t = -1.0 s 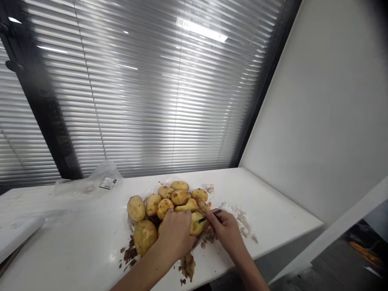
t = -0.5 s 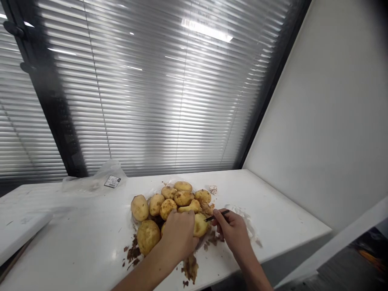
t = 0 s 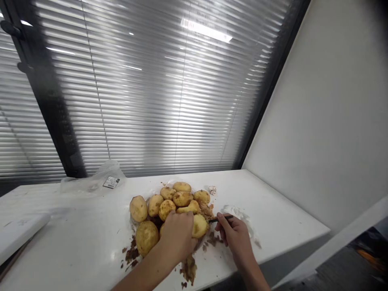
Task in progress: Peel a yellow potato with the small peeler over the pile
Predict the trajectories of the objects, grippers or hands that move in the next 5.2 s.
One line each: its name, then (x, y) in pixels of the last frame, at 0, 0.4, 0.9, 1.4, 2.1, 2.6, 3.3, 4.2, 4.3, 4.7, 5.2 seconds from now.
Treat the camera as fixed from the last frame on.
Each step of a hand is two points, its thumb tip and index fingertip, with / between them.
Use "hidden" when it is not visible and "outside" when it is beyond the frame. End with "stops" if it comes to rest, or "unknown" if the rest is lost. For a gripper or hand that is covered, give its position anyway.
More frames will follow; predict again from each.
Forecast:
small black peeler: (220, 219) (217, 219) (215, 224) (219, 225) (223, 222) (216, 226) (217, 224) (211, 217) (218, 214) (218, 211) (206, 210)
right hand: (216, 212)/(217, 229) (214, 212)/(214, 231) (214, 216)/(212, 234) (214, 218)/(213, 238) (218, 219)/(215, 236) (218, 220)/(214, 234) (215, 218)/(211, 231) (212, 208)/(212, 226) (211, 207)/(213, 224) (210, 204)/(212, 220) (207, 202)/(208, 220)

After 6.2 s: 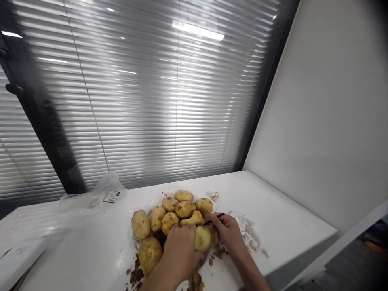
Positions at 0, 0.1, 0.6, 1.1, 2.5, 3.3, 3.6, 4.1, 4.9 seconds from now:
small black peeler: (213, 220) (214, 221) (215, 221) (220, 222) (217, 226) (225, 227) (231, 227) (220, 222) (217, 222)
right hand: (208, 212)/(212, 231) (209, 212)/(212, 232) (211, 214)/(214, 232) (214, 214)/(216, 233) (215, 218)/(218, 237) (218, 220)/(223, 241) (224, 220)/(229, 240) (213, 215)/(217, 235) (211, 214)/(217, 234)

